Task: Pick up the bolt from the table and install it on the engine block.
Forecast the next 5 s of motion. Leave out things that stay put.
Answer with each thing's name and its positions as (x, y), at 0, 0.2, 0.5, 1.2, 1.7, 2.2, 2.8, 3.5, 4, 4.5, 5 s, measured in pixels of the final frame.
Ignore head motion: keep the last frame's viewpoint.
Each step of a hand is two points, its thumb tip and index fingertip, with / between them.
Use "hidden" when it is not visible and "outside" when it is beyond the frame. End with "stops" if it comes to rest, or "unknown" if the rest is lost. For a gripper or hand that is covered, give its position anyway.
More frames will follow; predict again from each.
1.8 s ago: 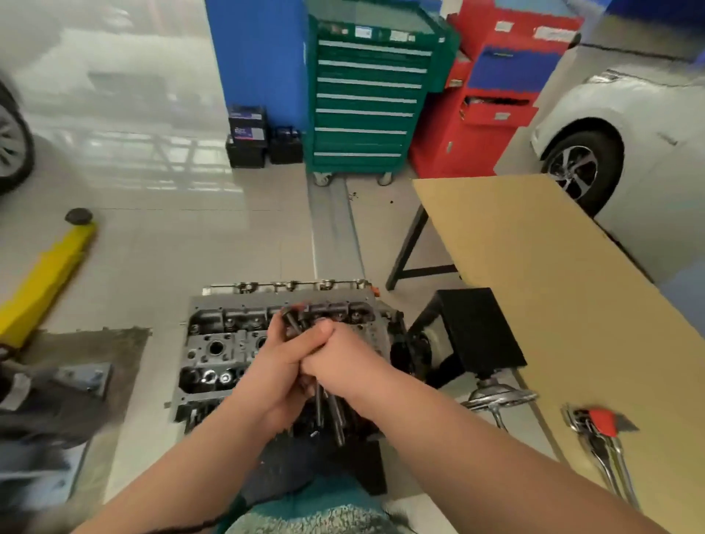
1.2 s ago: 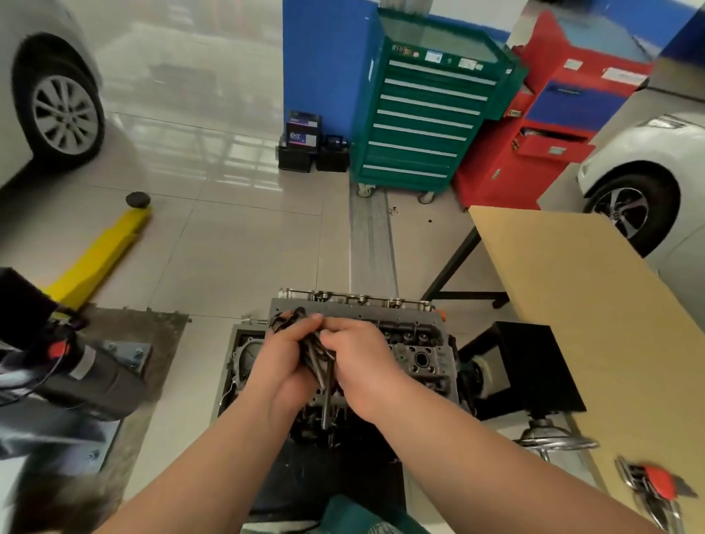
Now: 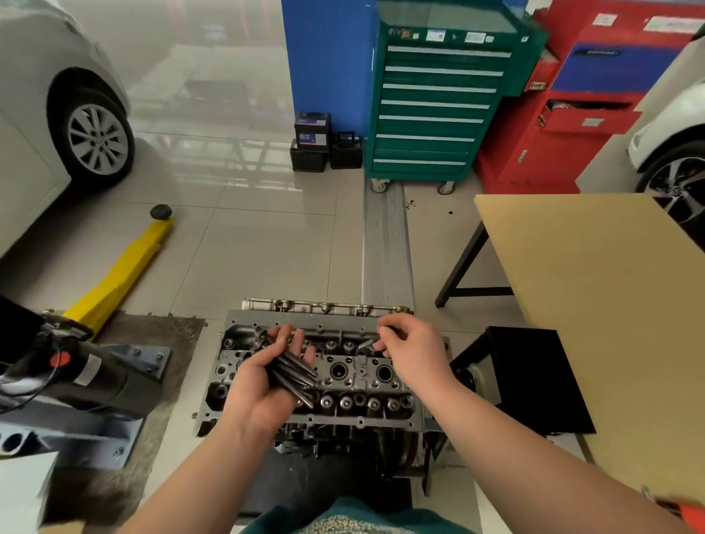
bunch of long dark bolts: (289, 370) (272, 364) (256, 354) (249, 349) (261, 364) (265, 381) (240, 372) (230, 372) (235, 389) (184, 375) (162, 386)
long dark bolt: hidden hidden hidden hidden hidden (297, 369) (313, 341) (318, 344) hidden hidden hidden
long dark bolt: hidden hidden hidden hidden hidden hidden hidden hidden (258, 376) (284, 326) (276, 330)
left hand: (292, 342)/(289, 327) (274, 336)/(278, 322) (256, 326)/(256, 311) (253, 320)/(261, 308) (280, 356)/(293, 326) (295, 372)/(314, 358) (252, 348)/(264, 339) (237, 354)/(248, 333) (257, 373)/(274, 359) (189, 350)/(196, 339) (168, 362)/(177, 347)
right hand: (384, 327)/(376, 320) (374, 324)/(366, 317) (366, 326)/(361, 321) (367, 341)/(368, 328) (322, 331)/(328, 315) (295, 319)/(293, 316) (313, 319)/(310, 314) (309, 343)/(317, 327) (253, 333)/(253, 341) (278, 315)/(273, 308) (268, 328)/(265, 318)

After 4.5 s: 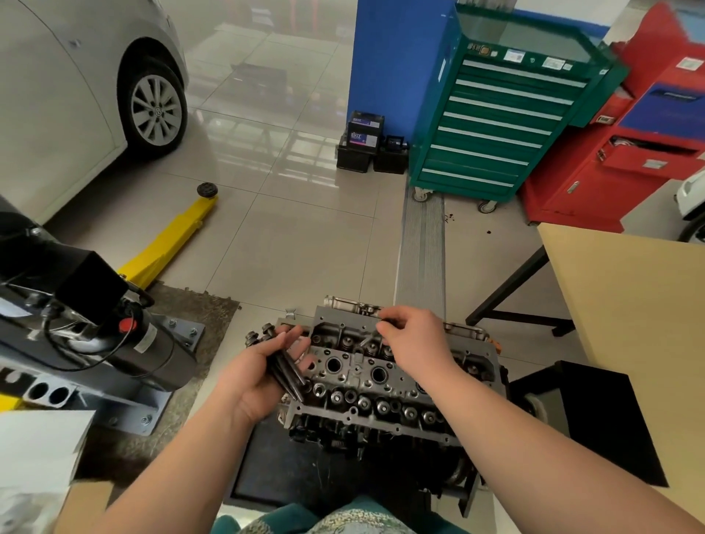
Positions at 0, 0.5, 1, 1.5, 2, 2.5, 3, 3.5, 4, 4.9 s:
bunch of long dark bolts: (282, 366) (266, 375) (292, 401) (280, 388) (255, 368) (260, 366) (266, 368) (272, 354) (328, 366) (311, 345)
long dark bolt: (386, 334) (371, 335) hidden hidden hidden hidden hidden hidden hidden hidden
long dark bolt: hidden hidden (312, 391) (310, 373) (313, 375) (306, 379) hidden hidden hidden hidden
long dark bolt: hidden hidden hidden hidden hidden hidden hidden hidden (336, 370) (351, 399)
left hand: (289, 342)/(294, 332) (273, 351)/(280, 337) (320, 382)/(336, 369) (298, 358)/(311, 347) (248, 348)/(256, 335) (260, 345)/(267, 332) (265, 346)/(274, 334) (273, 332)/(281, 321) (352, 351)/(358, 338) (312, 321)/(319, 314)
right hand: (380, 322)/(375, 313) (364, 331)/(360, 321) (322, 328)/(317, 325) (321, 337)/(318, 327) (318, 376)/(309, 366) (312, 379)/(304, 367) (300, 390)/(293, 369) (306, 421)/(308, 369) (349, 332)/(348, 321) (357, 398)/(348, 384)

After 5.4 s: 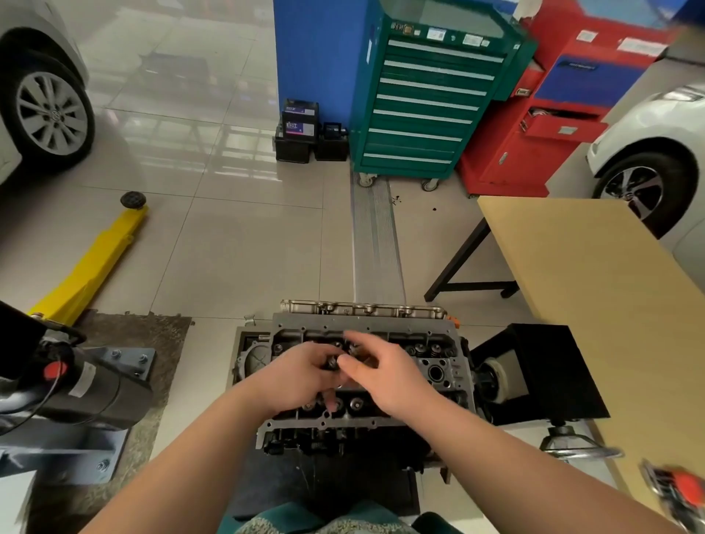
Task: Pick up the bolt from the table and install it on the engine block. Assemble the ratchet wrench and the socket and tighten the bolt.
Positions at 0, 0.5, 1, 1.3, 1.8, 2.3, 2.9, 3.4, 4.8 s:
bunch of long dark bolts: (329, 369) (313, 343) (329, 347) (350, 345) hidden hidden hidden hidden hidden
long dark bolt: (350, 355) (400, 388) (384, 394) hidden hidden hidden hidden hidden hidden
long dark bolt: hidden hidden hidden hidden (420, 367) (446, 394) (430, 397) hidden hidden
ratchet wrench with black and red handle: (687, 517) (687, 517) (687, 517) (687, 517) (687, 517) (687, 517) (687, 517) (687, 517) outside
left hand: (349, 370)/(358, 367) (307, 316)/(320, 313) (326, 318)/(333, 316) (360, 330)/(360, 323) (414, 371)/(405, 347) (400, 405)/(395, 355) (403, 424)/(394, 355) (459, 424)/(461, 381) outside
right hand: (343, 355)/(341, 334) (408, 381)/(400, 372) (387, 392)/(381, 380) (359, 434)/(374, 378) (423, 381)/(427, 342) (442, 395)/(441, 377) (430, 400)/(428, 381) (464, 436)/(465, 416) outside

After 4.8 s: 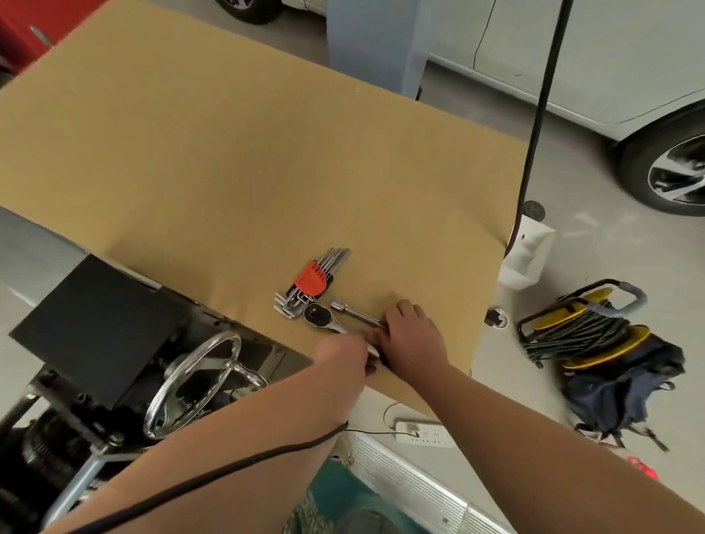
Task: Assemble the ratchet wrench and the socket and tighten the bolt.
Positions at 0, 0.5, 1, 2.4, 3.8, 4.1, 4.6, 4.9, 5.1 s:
ratchet wrench with black and red handle: (355, 341) (350, 380) (305, 429) hidden hidden hidden hidden hidden hidden
left hand: (361, 343)/(369, 350) (342, 351)/(353, 350) (326, 390)/(327, 380) unknown
right hand: (383, 328)/(392, 323) (389, 322)/(400, 323) (385, 328)/(385, 340) unknown

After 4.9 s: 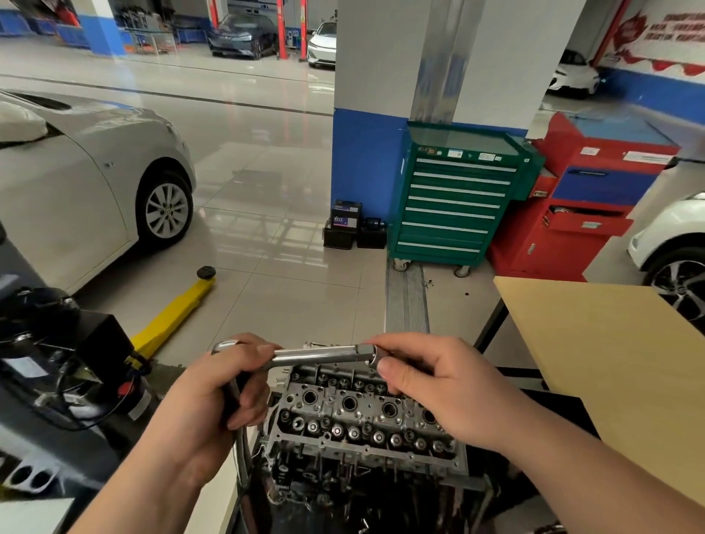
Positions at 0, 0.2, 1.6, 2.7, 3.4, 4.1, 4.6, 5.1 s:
ratchet wrench with black and red handle: (240, 440) (237, 444) (398, 360) (522, 352) (572, 374) (550, 380) (546, 370) (548, 404)
chrome extension bar: (317, 356) (316, 358) hidden (497, 364) (489, 351) (475, 358) stops
long socket bit: (388, 359) (393, 355) hidden (492, 381) (487, 367) (471, 371) stops
left hand: (274, 358)/(264, 371) (272, 362)/(265, 371) (423, 251)/(432, 267) (427, 359)/(440, 349) (506, 352)/(506, 347) (488, 360)/(490, 355) (483, 363)/(487, 359) (484, 364)/(488, 361)
right hand: (381, 361)/(362, 334) (375, 363)/(361, 324) (427, 277)/(413, 284) (499, 334)/(502, 347) (515, 328)/(492, 317) (499, 338)/(480, 326) (495, 337)/(473, 325) (495, 343)/(480, 331)

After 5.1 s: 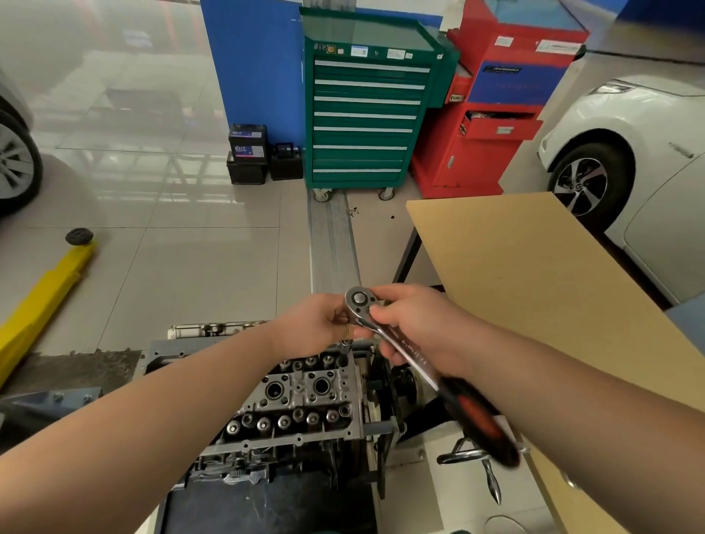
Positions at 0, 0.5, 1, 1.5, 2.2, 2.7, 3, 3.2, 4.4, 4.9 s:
ratchet wrench with black and red handle: (427, 372) (412, 331) (426, 335) (398, 400) (370, 329) (417, 287) (363, 310) (409, 277) (417, 295) (415, 287)
left hand: (364, 330)/(367, 327) (357, 335)/(369, 331) (356, 326)/(362, 313) (348, 334)/(365, 333) (352, 342)/(366, 337) (350, 336)/(354, 328) (357, 331)/(367, 320) (349, 330)/(356, 323) (332, 340)/(345, 344) (343, 339)/(363, 333)
right hand: (370, 309)/(355, 294) (361, 302)/(340, 293) (369, 293)/(356, 283) (370, 312)/(354, 308) (341, 335)/(353, 311) (359, 318)/(361, 300) (352, 330)/(360, 313) (357, 314)/(345, 286) (327, 330)/(345, 304) (334, 338)/(345, 318)

